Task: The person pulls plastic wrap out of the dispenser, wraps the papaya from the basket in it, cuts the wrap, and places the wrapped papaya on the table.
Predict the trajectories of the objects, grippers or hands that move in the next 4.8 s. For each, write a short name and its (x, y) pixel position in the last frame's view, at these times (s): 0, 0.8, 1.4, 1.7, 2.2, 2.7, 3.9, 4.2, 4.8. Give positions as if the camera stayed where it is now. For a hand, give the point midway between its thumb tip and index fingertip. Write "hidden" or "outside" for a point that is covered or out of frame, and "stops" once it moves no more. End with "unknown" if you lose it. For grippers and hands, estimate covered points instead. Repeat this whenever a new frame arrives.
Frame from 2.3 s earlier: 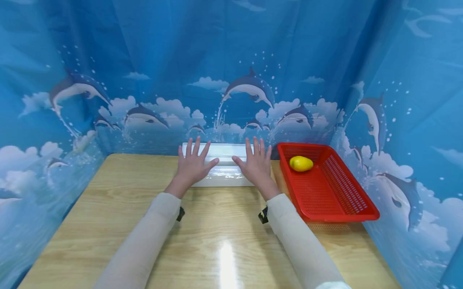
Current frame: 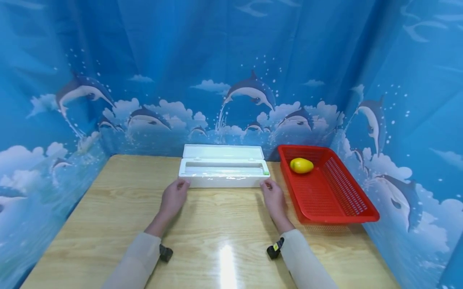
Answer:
clear plastic wrap sheet: (225, 175) (225, 176) (225, 177) (226, 175) (225, 170) (224, 167) (224, 163) (225, 160) (226, 154)
left hand: (186, 180) (189, 181) (187, 179) (186, 178) (184, 167) (185, 165) (185, 150) (185, 143) (185, 133)
right hand: (262, 181) (260, 182) (262, 180) (263, 177) (263, 169) (263, 166) (264, 153) (266, 149) (269, 140)

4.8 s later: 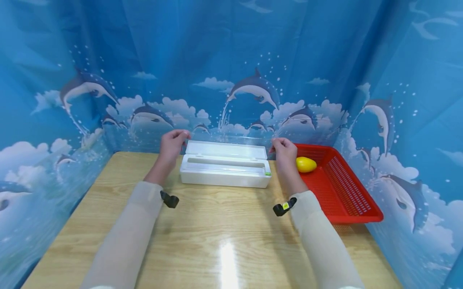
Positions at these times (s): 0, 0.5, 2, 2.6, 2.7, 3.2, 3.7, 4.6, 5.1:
clear plastic wrap sheet: (229, 153) (229, 148) (232, 132) (232, 125) (232, 124) (232, 124) (230, 130) (226, 166) (226, 190)
left hand: (188, 131) (187, 124) (186, 95) (185, 81) (185, 80) (180, 80) (171, 97) (154, 165) (156, 203)
right hand: (272, 139) (275, 131) (283, 105) (288, 91) (289, 90) (293, 91) (300, 105) (310, 165) (304, 200)

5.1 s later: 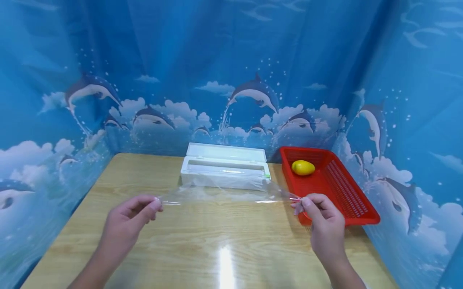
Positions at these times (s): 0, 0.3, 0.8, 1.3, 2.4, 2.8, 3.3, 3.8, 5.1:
clear plastic wrap sheet: (227, 190) (226, 202) (226, 208) (223, 218) (222, 224) stops
left hand: (159, 203) (165, 217) (169, 235) (161, 254) (166, 273) stops
right hand: (302, 200) (292, 214) (282, 236) (272, 259) (266, 263) (264, 262) (264, 264) (270, 249) (308, 161)

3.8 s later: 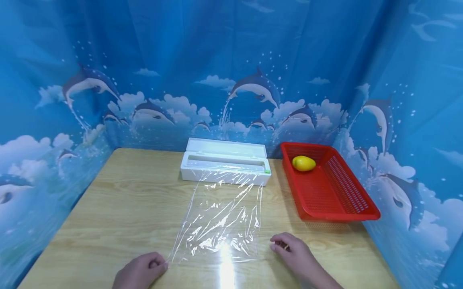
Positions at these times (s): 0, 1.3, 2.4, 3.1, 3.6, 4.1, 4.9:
right hand: (271, 244) (309, 157) (305, 155) (300, 158) (300, 161) (300, 162) (300, 158)

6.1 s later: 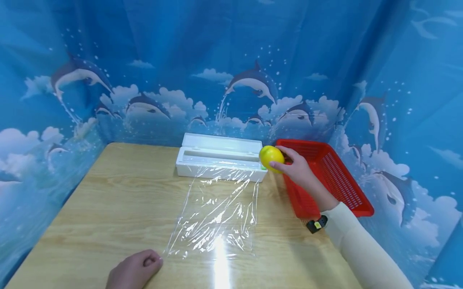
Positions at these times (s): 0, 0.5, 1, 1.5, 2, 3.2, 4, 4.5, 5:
yellow papaya: (272, 158) (252, 175) (228, 194) (222, 199) stops
right hand: (273, 154) (251, 172) (225, 190) (218, 196) (216, 197) (250, 223) (253, 255) (256, 256) (260, 252)

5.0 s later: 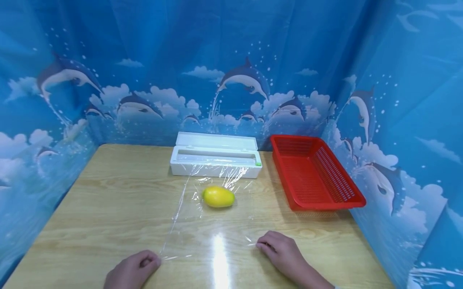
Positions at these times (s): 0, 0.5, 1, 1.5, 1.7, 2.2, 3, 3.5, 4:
clear plastic wrap sheet: (214, 214) (215, 210) (216, 202) (217, 193) (217, 190) (218, 188) stops
left hand: (159, 261) (160, 252) (165, 230) (170, 203) (173, 196) (178, 182) (183, 175) (180, 181) (179, 184)
right hand: (256, 247) (261, 238) (264, 221) (262, 201) (260, 194) (257, 184) (257, 180) (254, 185) (253, 188)

